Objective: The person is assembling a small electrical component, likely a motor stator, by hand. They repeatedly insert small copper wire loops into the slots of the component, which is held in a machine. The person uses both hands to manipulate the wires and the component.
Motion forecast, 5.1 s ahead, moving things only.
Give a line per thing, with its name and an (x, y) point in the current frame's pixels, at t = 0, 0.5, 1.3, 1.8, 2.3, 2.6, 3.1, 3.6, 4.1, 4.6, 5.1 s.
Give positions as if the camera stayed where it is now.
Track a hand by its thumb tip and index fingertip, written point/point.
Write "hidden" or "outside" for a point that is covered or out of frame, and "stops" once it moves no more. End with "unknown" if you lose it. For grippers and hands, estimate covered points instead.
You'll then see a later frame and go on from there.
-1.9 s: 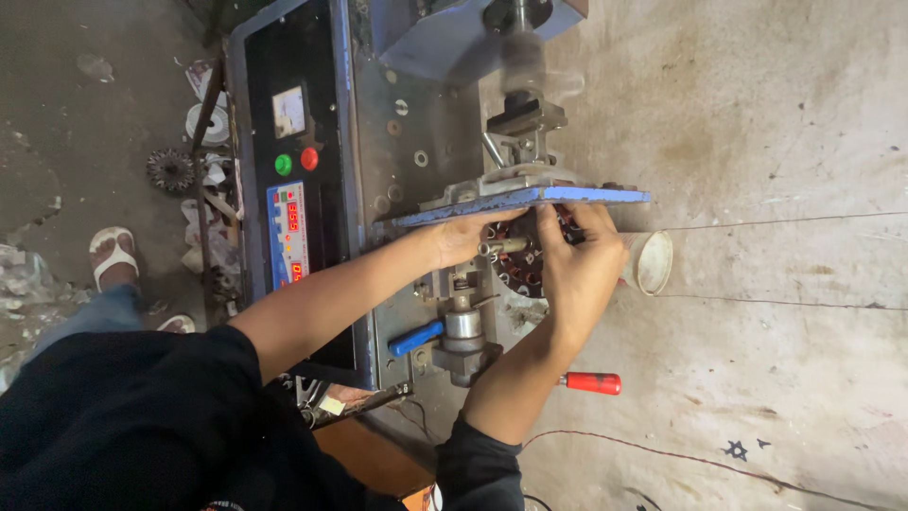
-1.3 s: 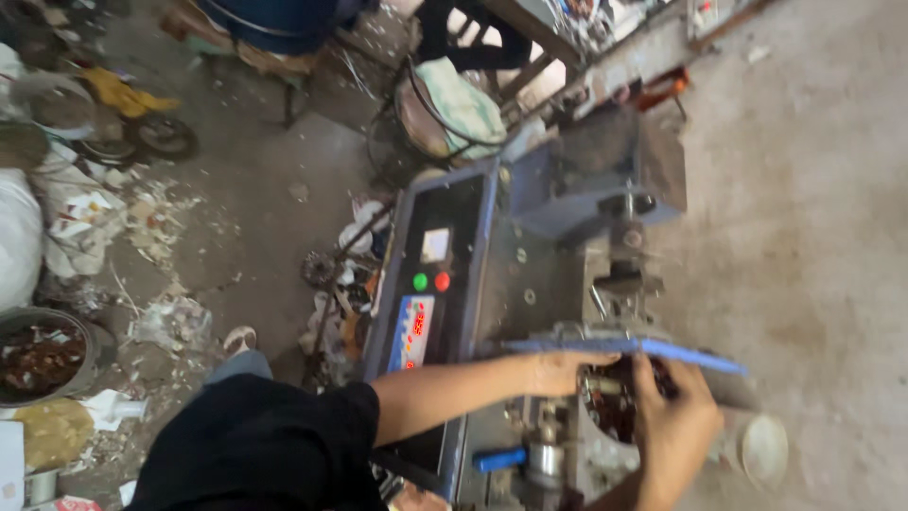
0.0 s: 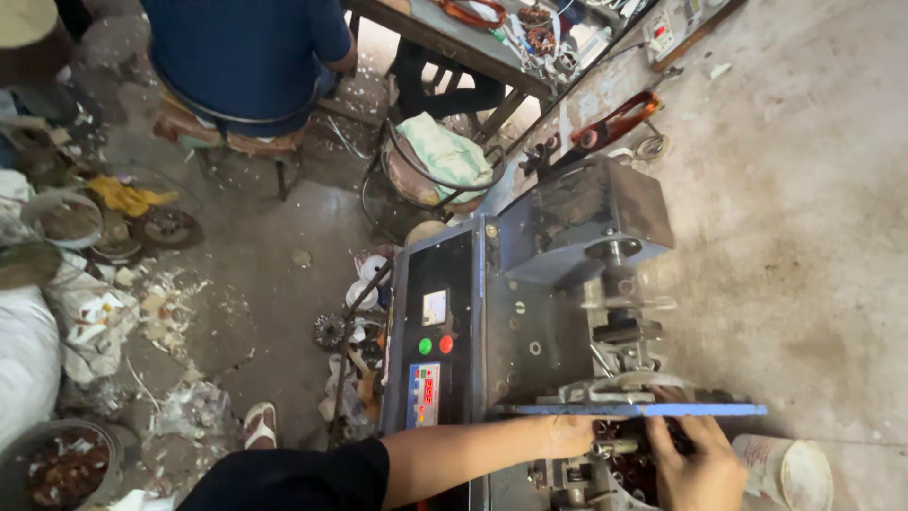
round motor stator with copper coils and shaft: (641, 454) (623, 436) (628, 437) (641, 447) stops
left hand: (629, 426)/(641, 415) (602, 380)/(612, 382) (603, 379)/(614, 384) (589, 401)/(614, 385) (615, 399)/(629, 390) (607, 392)/(626, 386) (624, 417)/(629, 400) (620, 401)/(627, 387) (613, 387)/(622, 387) (618, 411)/(621, 394) (618, 400)/(623, 388)

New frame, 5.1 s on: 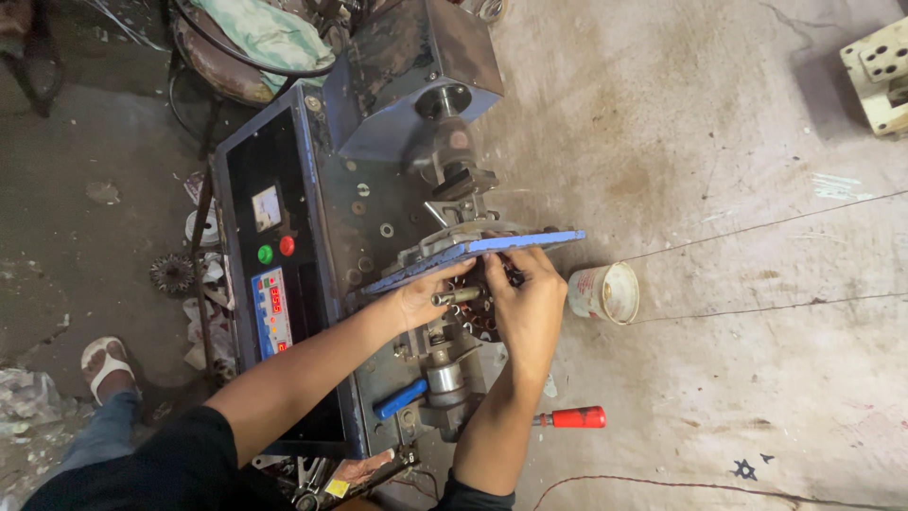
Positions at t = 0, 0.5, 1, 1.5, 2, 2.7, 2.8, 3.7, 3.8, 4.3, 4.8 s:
left hand: (468, 265)/(473, 253) (468, 260)/(473, 252) (468, 264)/(473, 256) (449, 259)/(470, 254) (460, 254)/(474, 253) (472, 263)/(480, 254) (473, 264)/(482, 257) (479, 270)/(485, 251) (480, 270)/(484, 252) (479, 275)/(488, 257) (480, 264)/(488, 253)

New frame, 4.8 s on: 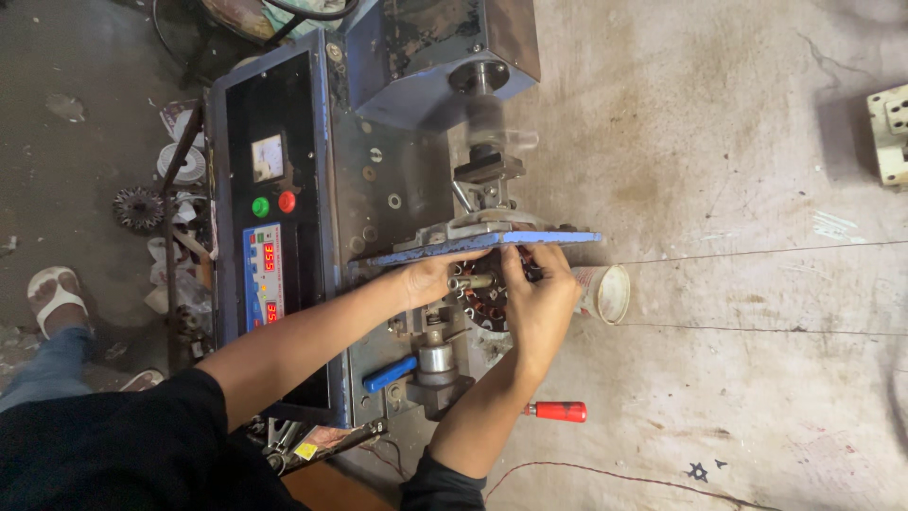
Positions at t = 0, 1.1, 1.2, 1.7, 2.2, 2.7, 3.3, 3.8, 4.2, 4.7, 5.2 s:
round motor stator with copper coils and shaft: (499, 285) (491, 292) (491, 292) (493, 293) (492, 291) (487, 294) (481, 291) (486, 291) (481, 293) stops
perforated metal winding arm: (488, 145) (488, 145) (488, 145) (488, 145) (454, 153) (450, 125) (438, 119) stops
left hand: (482, 250)/(490, 240) (239, 190)/(260, 188) (238, 177)/(255, 174) (350, 138)/(352, 140) (435, 142)/(456, 160) (456, 159)/(468, 110) (439, 318)/(439, 254) (472, 307)/(465, 258) (473, 300)/(466, 264) (467, 308)/(462, 269) (467, 310)/(464, 266)
right hand: (508, 245)/(519, 231) (504, 256)/(512, 233) (504, 255)/(512, 232) (504, 259)/(509, 233) (500, 252)/(505, 228) (497, 252)/(506, 231) (497, 251)/(507, 239) (500, 252)/(509, 236) (489, 268)/(511, 253) (489, 262)/(505, 239) (493, 262)/(503, 237)

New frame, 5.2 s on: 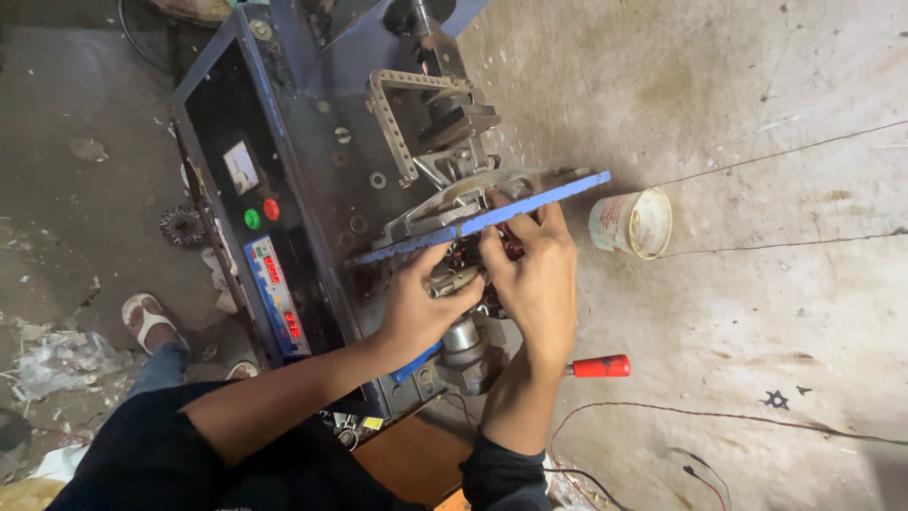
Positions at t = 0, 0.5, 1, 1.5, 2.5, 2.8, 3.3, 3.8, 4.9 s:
round motor stator with copper coils and shaft: (484, 267) (483, 271) (476, 278) (474, 281) (472, 280) (472, 278) (478, 282) (470, 286) (512, 272)
left hand: (478, 281)/(465, 233) (469, 290)/(458, 233) (464, 293)/(466, 237) (462, 299)/(458, 250) (455, 296)/(454, 243) (456, 296)/(455, 244) (461, 296)/(460, 245) (462, 294)/(470, 254) (454, 240)/(485, 231)
right hand: (489, 229)/(495, 196) (493, 244)/(517, 212) (507, 216)/(508, 197) (499, 212)/(508, 199) (486, 211)/(494, 198) (485, 209)/(496, 194) (470, 289)/(520, 243) (474, 274)/(486, 268) (515, 255)/(538, 223)

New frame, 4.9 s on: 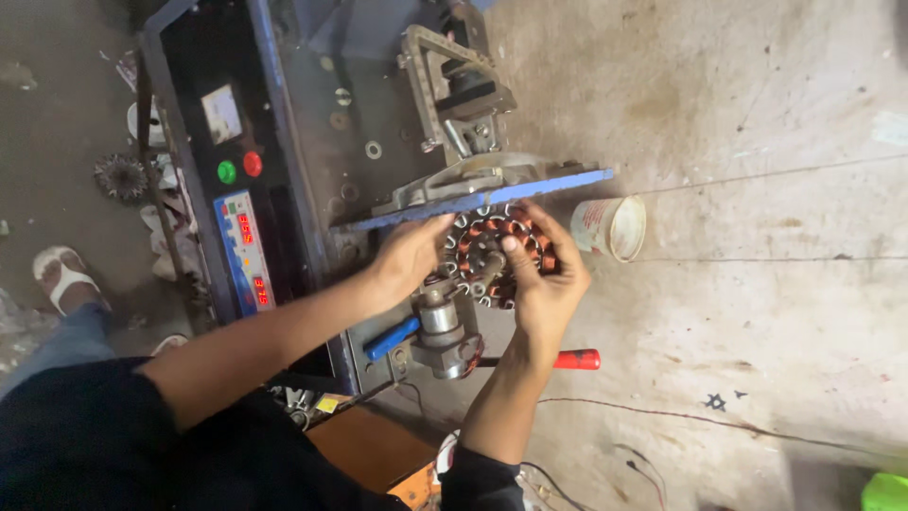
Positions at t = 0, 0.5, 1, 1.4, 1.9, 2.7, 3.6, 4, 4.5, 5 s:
round motor stator with copper coils and shaft: (499, 257) (499, 247) (492, 237) (504, 237) stops
left hand: (445, 218)/(474, 215) (468, 205)/(482, 199) (460, 199)/(473, 201) (464, 199)/(477, 194) (355, 258)/(356, 242) (245, 183)/(231, 160) (484, 197)/(495, 186) (482, 212)/(494, 194) (482, 201)/(493, 186) (483, 193)/(488, 180)
right hand: (507, 239)/(533, 210) (505, 228)/(532, 195) (502, 214)/(530, 187) (503, 210)/(524, 187) (500, 206)/(517, 188) stops

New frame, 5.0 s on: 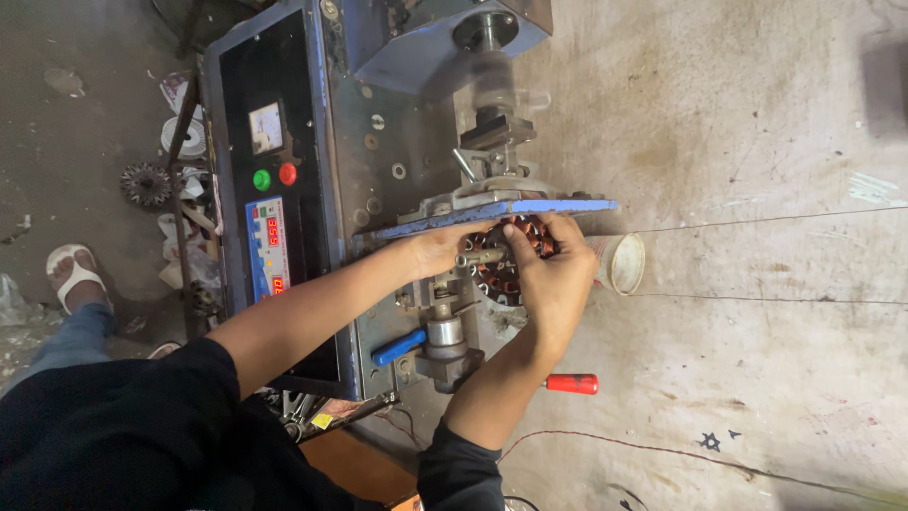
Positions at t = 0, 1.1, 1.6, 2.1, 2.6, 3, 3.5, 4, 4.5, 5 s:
left hand: (495, 218)/(500, 208) (487, 235)/(502, 225) (489, 221)/(498, 210) (477, 212)/(489, 212) (479, 236)/(485, 223) (479, 223)/(487, 215) (478, 220)/(489, 216) (485, 233)/(493, 222) (477, 221)/(491, 214) (483, 223)/(495, 216)

